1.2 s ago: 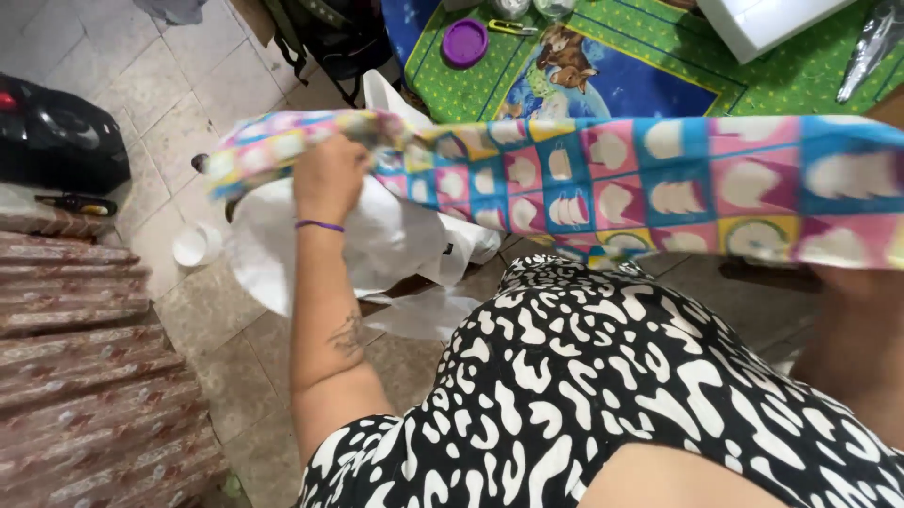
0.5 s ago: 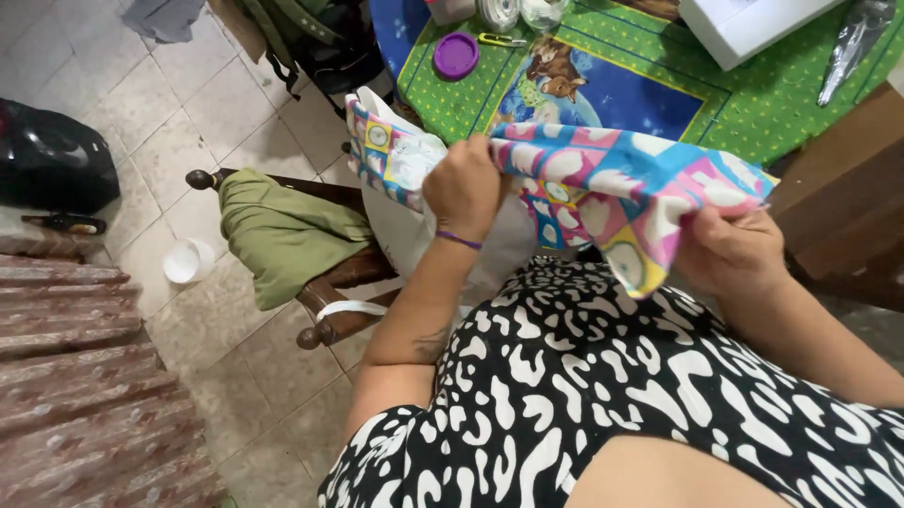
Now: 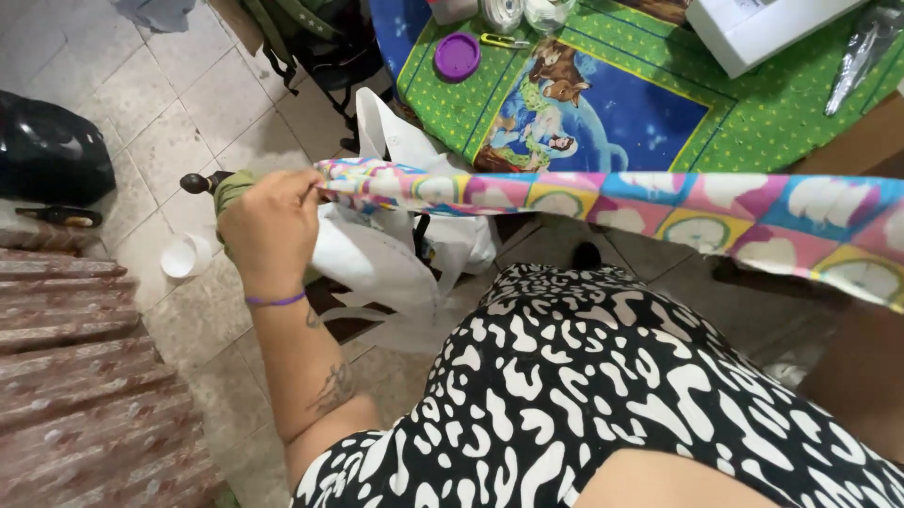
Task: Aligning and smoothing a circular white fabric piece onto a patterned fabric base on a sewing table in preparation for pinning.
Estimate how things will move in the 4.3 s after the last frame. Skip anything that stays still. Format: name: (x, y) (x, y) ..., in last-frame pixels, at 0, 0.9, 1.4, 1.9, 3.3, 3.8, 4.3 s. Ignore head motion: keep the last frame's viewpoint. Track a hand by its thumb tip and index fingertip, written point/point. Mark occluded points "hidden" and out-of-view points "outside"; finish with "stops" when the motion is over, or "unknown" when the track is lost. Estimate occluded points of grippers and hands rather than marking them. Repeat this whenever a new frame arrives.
colorful patterned fabric: (593, 202) (555, 184) (553, 119) (464, 160) stops
white circular fabric piece: (364, 265) (425, 171) (593, 6) (593, 157) (577, 137) stops
left hand: (318, 187)/(325, 182) (412, 97)/(388, 91) outside (514, 145)/(508, 146) (604, 175)/(596, 126) (591, 192)/(594, 128) (589, 192)/(594, 127)

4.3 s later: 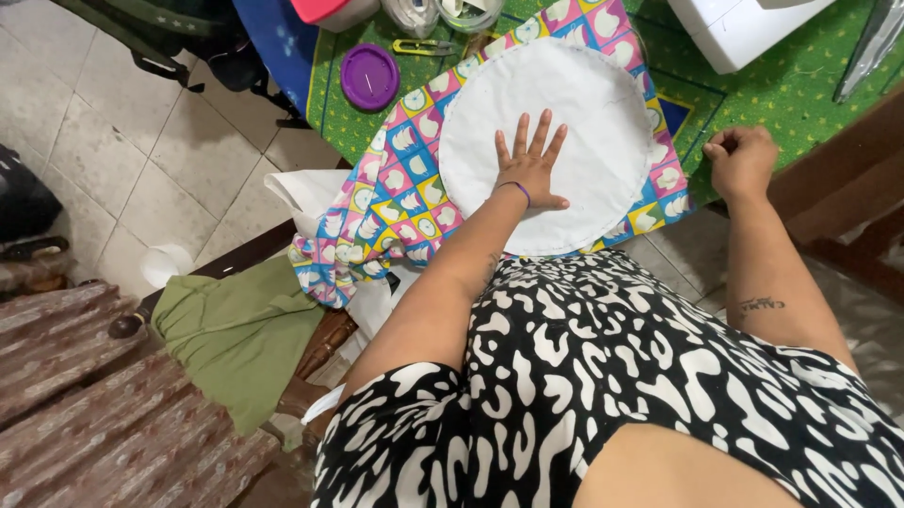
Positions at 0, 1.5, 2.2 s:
left hand: (567, 205)/(564, 125) (565, 205)/(563, 125) (515, 102)/(488, 68)
right hand: (708, 141)/(711, 150) (708, 141)/(710, 145) (566, 106)/(570, 107)

